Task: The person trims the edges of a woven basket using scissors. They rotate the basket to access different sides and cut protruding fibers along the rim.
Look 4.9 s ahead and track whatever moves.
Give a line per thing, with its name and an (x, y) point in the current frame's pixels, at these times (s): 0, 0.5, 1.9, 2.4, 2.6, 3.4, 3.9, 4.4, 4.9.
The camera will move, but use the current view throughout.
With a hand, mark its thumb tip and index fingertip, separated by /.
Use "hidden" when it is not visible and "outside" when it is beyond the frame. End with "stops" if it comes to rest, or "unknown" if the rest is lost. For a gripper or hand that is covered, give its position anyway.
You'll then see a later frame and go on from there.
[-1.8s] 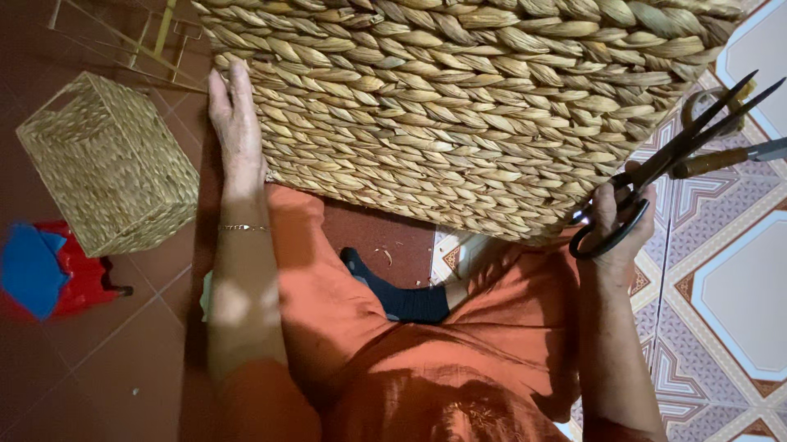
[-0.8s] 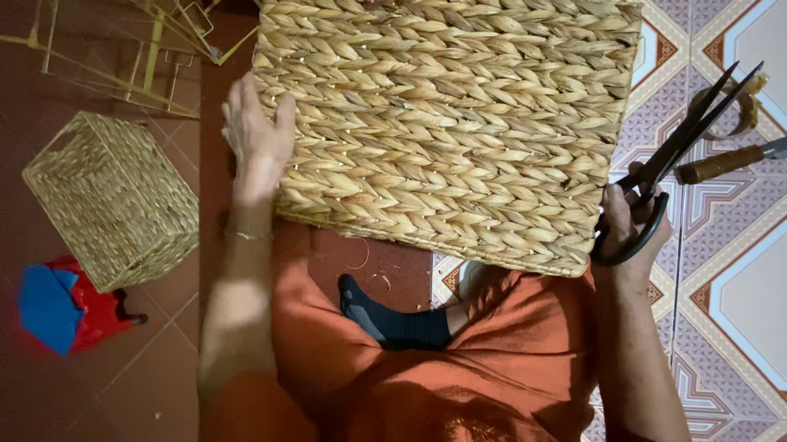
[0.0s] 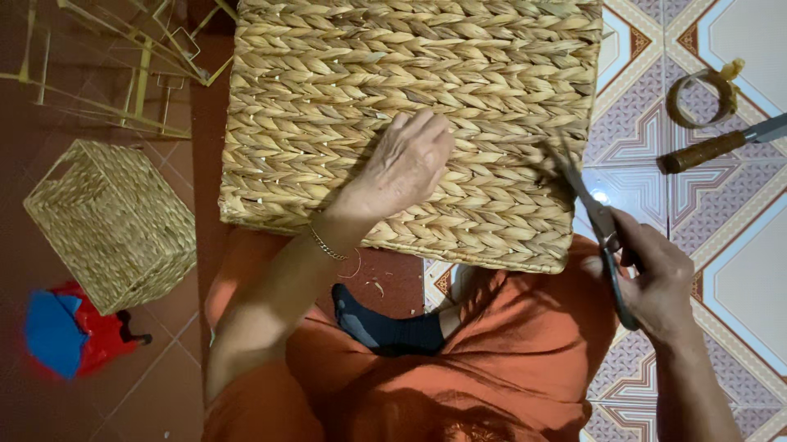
large rectangular woven basket: (408, 123) (404, 125) (418, 137) (413, 139) (411, 139) (415, 135) (420, 144) (431, 140) (445, 150)
large black-handled scissors: (600, 223) (588, 263) (535, 212) (529, 212) (524, 209) (652, 186) (610, 186) (620, 187) (637, 154)
left hand: (438, 152)/(440, 154) (440, 144)/(438, 144) (433, 146)/(436, 153) (402, 169)/(402, 162) (397, 171)/(399, 163) (260, 143)/(241, 118) (246, 145)/(218, 128) (240, 147)/(238, 140) (247, 147)/(259, 151)
right hand: (583, 259)/(613, 210) (591, 296)/(608, 247) (549, 248)/(545, 196) (542, 250)/(538, 195) (533, 246)/(531, 190) (636, 217)/(639, 193) (574, 224)/(590, 205) (604, 217)/(604, 204) (626, 145)/(632, 145)

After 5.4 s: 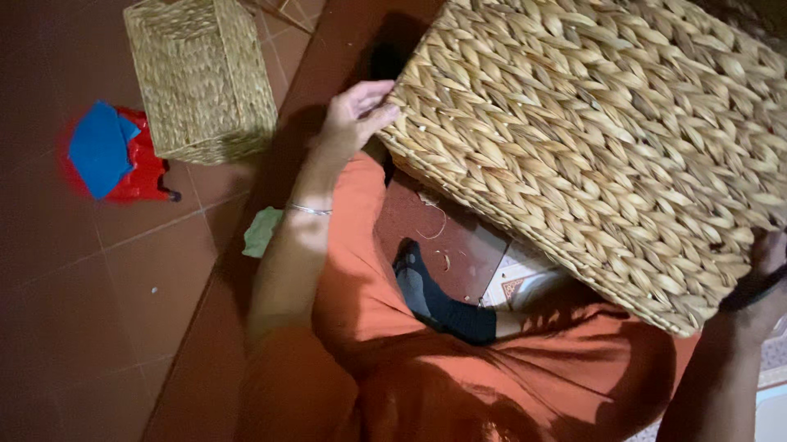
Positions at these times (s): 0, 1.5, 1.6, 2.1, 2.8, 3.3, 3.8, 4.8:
large rectangular woven basket: (590, 147) (604, 137) (601, 134) (603, 134) (598, 137) (581, 139) stops
large black-handled scissors: (756, 285) outside outside (783, 232) (783, 242) (570, 286) (532, 252) (523, 248)
left hand: (391, 108)/(392, 89) (401, 104)/(403, 89) (395, 98)/(400, 86) (413, 148)/(409, 145) (445, 175)/(442, 172) (442, 177)/(440, 174) (444, 173)/(444, 173) (436, 176)/(437, 173)
right hand: (769, 238)/(754, 228) (779, 244)/(784, 235) (778, 241)/(779, 231) (769, 230)/(775, 216) (766, 237)/(779, 231) (578, 306)/(569, 280) (552, 246)/(558, 295) (552, 236)/(539, 292)

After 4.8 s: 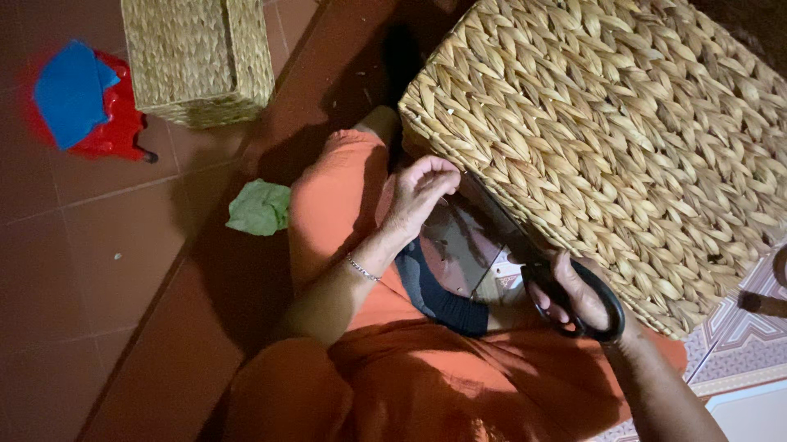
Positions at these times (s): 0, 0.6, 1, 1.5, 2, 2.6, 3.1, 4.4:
large black-handled scissors: (539, 258) (522, 256) (519, 256) (509, 251) (529, 277) (522, 262) (514, 265) (505, 260)
left hand: (455, 177)/(456, 174) (439, 170)/(439, 166) (442, 168)/(437, 163) (439, 170)/(438, 169) (454, 178)/(449, 175) (457, 180)/(452, 178) stops
right hand: (572, 250)/(547, 303) (540, 254)/(512, 280) (534, 259)/(519, 288) (538, 255)/(487, 260) (566, 291)/(521, 302) (553, 260)/(503, 259) (518, 275)/(512, 289) (514, 269)/(501, 279)

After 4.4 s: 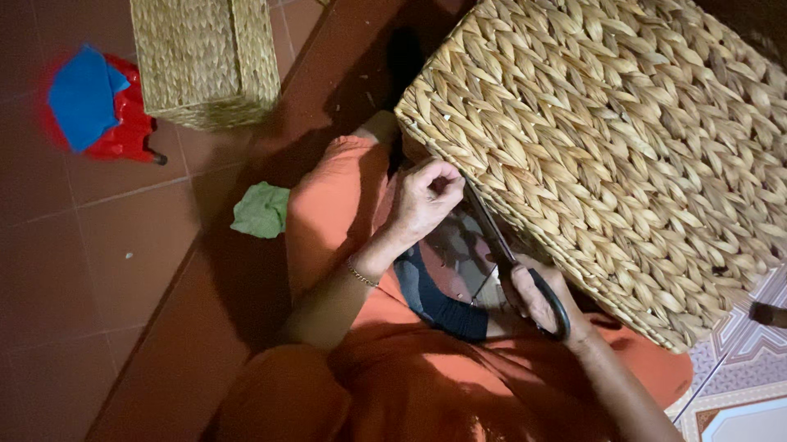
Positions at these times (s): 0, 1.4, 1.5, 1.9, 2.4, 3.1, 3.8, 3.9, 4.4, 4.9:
large rectangular woven basket: (596, 162) (602, 162) (600, 167) (597, 176) (595, 162) (588, 83) outside outside outside outside
large black-handled scissors: (508, 260) (517, 290) (529, 310) (770, 363) (747, 313) (700, 284) (681, 317) (736, 340) (750, 349) outside
left hand: (460, 182)/(454, 182) (424, 132)/(409, 97) (424, 131)/(407, 95) (430, 124)/(425, 97) (382, 96)/(403, 100) outside (591, 187)/(660, 189) (592, 212)/(656, 195) (662, 199)/(642, 183) (673, 173)/(676, 160)
right hand: (517, 270)/(505, 279) (525, 305)/(527, 310) (551, 336)/(537, 304) (730, 352)/(744, 348) (707, 309)/(725, 304) (664, 274)/(657, 269) (636, 314)/(660, 298) (674, 339)/(707, 314) (695, 412)/outside (751, 403)/outside

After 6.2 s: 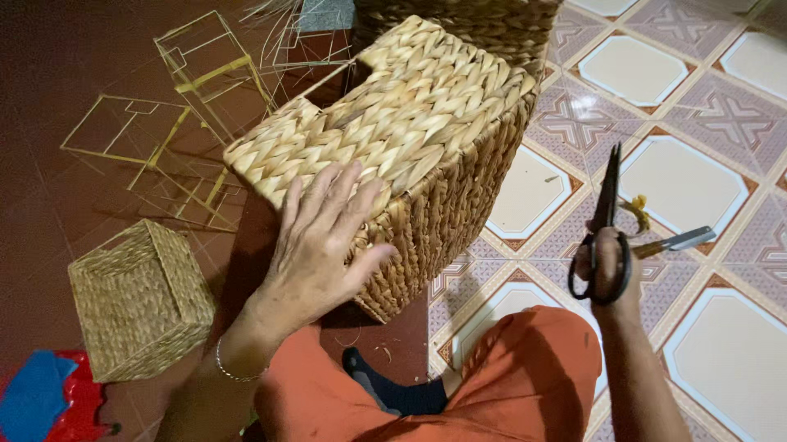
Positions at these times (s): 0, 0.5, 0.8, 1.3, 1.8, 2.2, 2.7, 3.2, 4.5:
large rectangular woven basket: (393, 166) (374, 192) (330, 209) (311, 211) (427, 243) (423, 246) (454, 237) (467, 253) (442, 244)
large black-handled scissors: (604, 227) (537, 259) (492, 258) (502, 230) (608, 230) (596, 238) (595, 293) (619, 317) (468, 343)
left hand: (386, 245)/(368, 180) (296, 271)/(303, 219) (200, 295)/(196, 246) (131, 273)/(121, 258) (252, 262)/(253, 247) (267, 267)/(268, 257) (283, 281)/(286, 271) (312, 247)/(317, 238) (339, 265)/(335, 261)
right hand: (607, 231)/(588, 237) (519, 257)/(528, 258) (483, 256)/(482, 257) (481, 249)/(492, 235) (567, 247)/(596, 220) (562, 259)/(584, 225) (568, 274)/(585, 248) (597, 292)/(616, 277) (493, 353)/(461, 341)

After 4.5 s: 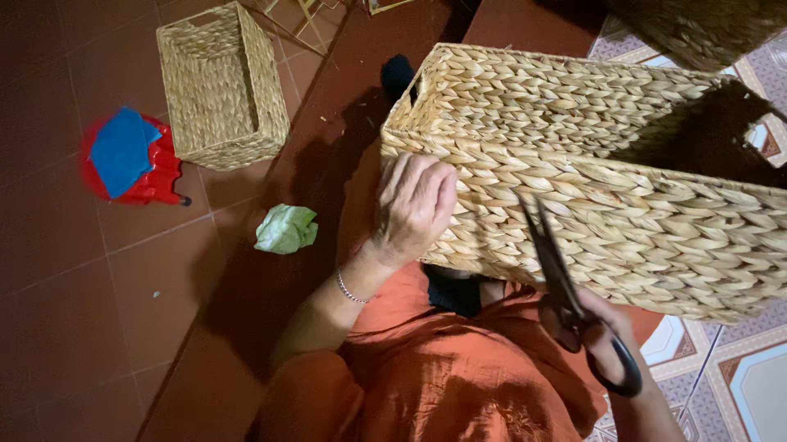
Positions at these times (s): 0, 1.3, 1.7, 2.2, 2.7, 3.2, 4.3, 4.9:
large rectangular woven basket: (590, 178) (582, 179) (582, 171) (582, 171) (601, 160) (610, 169) stops
large black-handled scissors: (566, 301) (509, 263) (545, 283) (618, 318) (590, 316) (572, 307) (557, 298) (568, 297)
left hand: (450, 170)/(450, 166) (440, 180)/(438, 175) (399, 177)/(396, 173) (455, 204)/(452, 199) (504, 209)/(513, 192) (506, 205)/(507, 206) (502, 210)/(506, 207) (504, 215)/(506, 210)
right hand: (603, 332)/(551, 289) (530, 274)/(508, 288) (552, 302)/(528, 289) (662, 347)/(592, 322) (628, 339)/(561, 308) (612, 329)/(542, 301) (579, 315)/(547, 286) (600, 316)/(544, 291)

